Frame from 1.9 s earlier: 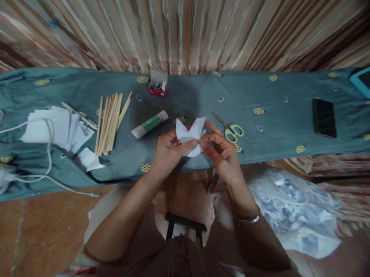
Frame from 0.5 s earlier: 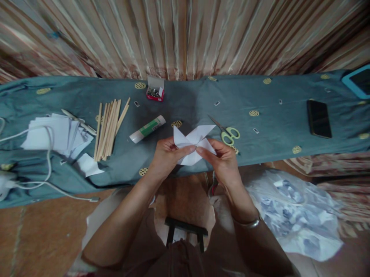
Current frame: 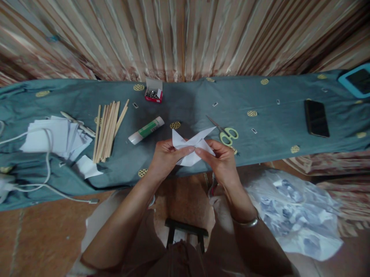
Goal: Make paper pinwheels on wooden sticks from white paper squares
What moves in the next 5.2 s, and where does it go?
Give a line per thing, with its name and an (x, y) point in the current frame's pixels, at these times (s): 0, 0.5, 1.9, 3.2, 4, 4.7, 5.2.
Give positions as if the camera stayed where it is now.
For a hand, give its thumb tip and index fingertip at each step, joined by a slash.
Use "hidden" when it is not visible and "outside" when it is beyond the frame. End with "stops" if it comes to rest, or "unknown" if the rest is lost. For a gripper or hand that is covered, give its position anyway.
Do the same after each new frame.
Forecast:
right hand: (195, 150)/(197, 148) (194, 150)/(196, 147) (194, 150)/(196, 148) (197, 150)/(199, 146) (204, 145)/(200, 149) (202, 146)/(201, 148) (199, 149)/(202, 151)

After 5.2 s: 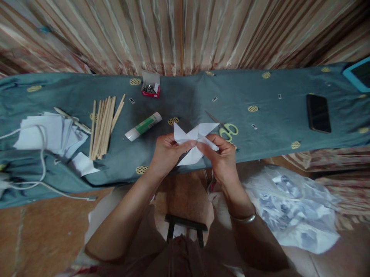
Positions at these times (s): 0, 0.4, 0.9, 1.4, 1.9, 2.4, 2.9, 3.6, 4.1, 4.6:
white paper pinwheel: (196, 141) (197, 141) (197, 142) (197, 144) (197, 143) (196, 143) (194, 144) (191, 148) (201, 146) (203, 147)
left hand: (199, 143)/(193, 142) (201, 144)/(194, 141) (201, 146)/(195, 143) (201, 146)/(195, 144) (201, 145)/(195, 146) (201, 145)/(194, 146) (202, 151)/(194, 145) (197, 155)/(189, 147) (109, 112)/(112, 111) (113, 115)/(114, 114)
right hand: (197, 145)/(200, 147) (198, 145)/(200, 146) (198, 146)/(201, 146) (198, 147)/(201, 148) (197, 148)/(202, 150) (198, 146)/(200, 149) (197, 146)/(198, 148) (193, 150)/(194, 151) (203, 146)/(202, 145) (206, 148)/(204, 144)

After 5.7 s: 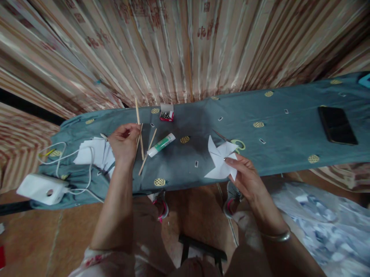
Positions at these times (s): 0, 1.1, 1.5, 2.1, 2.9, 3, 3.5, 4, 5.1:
white paper pinwheel: (223, 159) (205, 180) (205, 176) (204, 171) (205, 172) (207, 171) (208, 169) stops
wooden stick: (139, 128) (205, 186) (207, 189) (209, 190) (209, 190) (209, 191) (209, 193) (208, 196) (210, 197)
left hand: (141, 128)/(142, 129) (211, 188)/(206, 187) (211, 188)/(208, 189) (213, 186)/(208, 190) (213, 184)/(211, 187) (214, 185)/(212, 187) (213, 186)/(211, 187) (213, 185)/(210, 185) (216, 187)/(212, 185)
right hand: (225, 160)/(222, 156) (211, 185)/(207, 183) (212, 178)/(208, 176) (212, 175)/(210, 172) (213, 173)/(211, 174) (214, 172)/(211, 174) (211, 170)/(210, 170) (211, 169)/(213, 174) (212, 167)/(211, 169)

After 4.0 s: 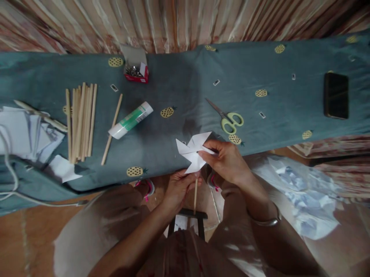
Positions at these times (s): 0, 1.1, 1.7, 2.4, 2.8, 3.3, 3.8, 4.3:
white paper pinwheel: (195, 152) (195, 149) (207, 149) (212, 138) (208, 139) (212, 142) (224, 155) (226, 164)
wooden stick: (196, 185) (199, 186) (205, 191) (205, 178) (203, 180) (206, 180) (203, 182) (203, 187)
left hand: (203, 173)/(199, 170) (208, 175)/(201, 171) (217, 180)/(207, 172) (217, 168)/(207, 161) (215, 171)/(205, 162) (219, 174)/(208, 165) (217, 179)/(210, 174) (221, 183)/(207, 179)
right hand: (200, 153)/(203, 158) (201, 149)/(200, 152) (209, 155)/(208, 152) (215, 143)/(211, 144) (214, 143)/(208, 142) (217, 146)/(210, 143) (231, 164)/(227, 155) (233, 174)/(226, 159)

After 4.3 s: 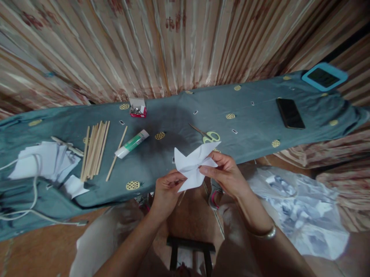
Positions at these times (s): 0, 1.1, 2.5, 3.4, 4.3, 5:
white paper pinwheel: (197, 165) (194, 168) (193, 178) (195, 174) (197, 174) (198, 173)
wooden stick: (186, 189) (179, 171) (186, 178) (190, 182) stops
left hand: (198, 183)/(190, 183) (184, 171)/(184, 179) (193, 178)/(188, 182) (194, 184)/(190, 180) (195, 183)/(192, 180) (196, 180)/(192, 183)
right hand: (199, 170)/(199, 163) (196, 173)/(200, 170) (208, 181)/(198, 177) (208, 176)/(205, 173) (211, 177)/(207, 172) (212, 175)/(207, 170)

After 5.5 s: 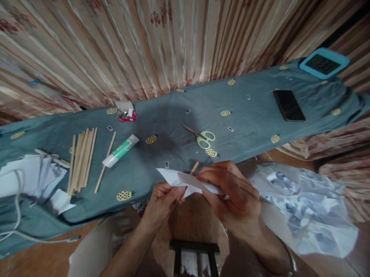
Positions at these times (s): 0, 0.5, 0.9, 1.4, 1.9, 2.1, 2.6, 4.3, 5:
white paper pinwheel: (188, 182) (189, 184) (190, 183) (191, 182) (191, 172) (181, 175) (174, 175) stops
wooden stick: (185, 187) (186, 188) (186, 189) (186, 190) (176, 206) (171, 219) (167, 217) (181, 213) (186, 211)
left hand: (187, 186)/(185, 195) (187, 187)/(184, 195) (187, 187)/(184, 199) (189, 188)/(184, 199) (186, 190)/(187, 193) (181, 200)/(183, 194) (178, 199)/(176, 195) (184, 194)/(182, 194) (186, 193)/(184, 192)
right hand: (206, 183)/(197, 180) (207, 183)/(197, 180) (207, 184)/(199, 179) (203, 182)/(198, 179) (190, 177)/(193, 171) (179, 178)/(183, 174) (173, 179)/(178, 173) unknown

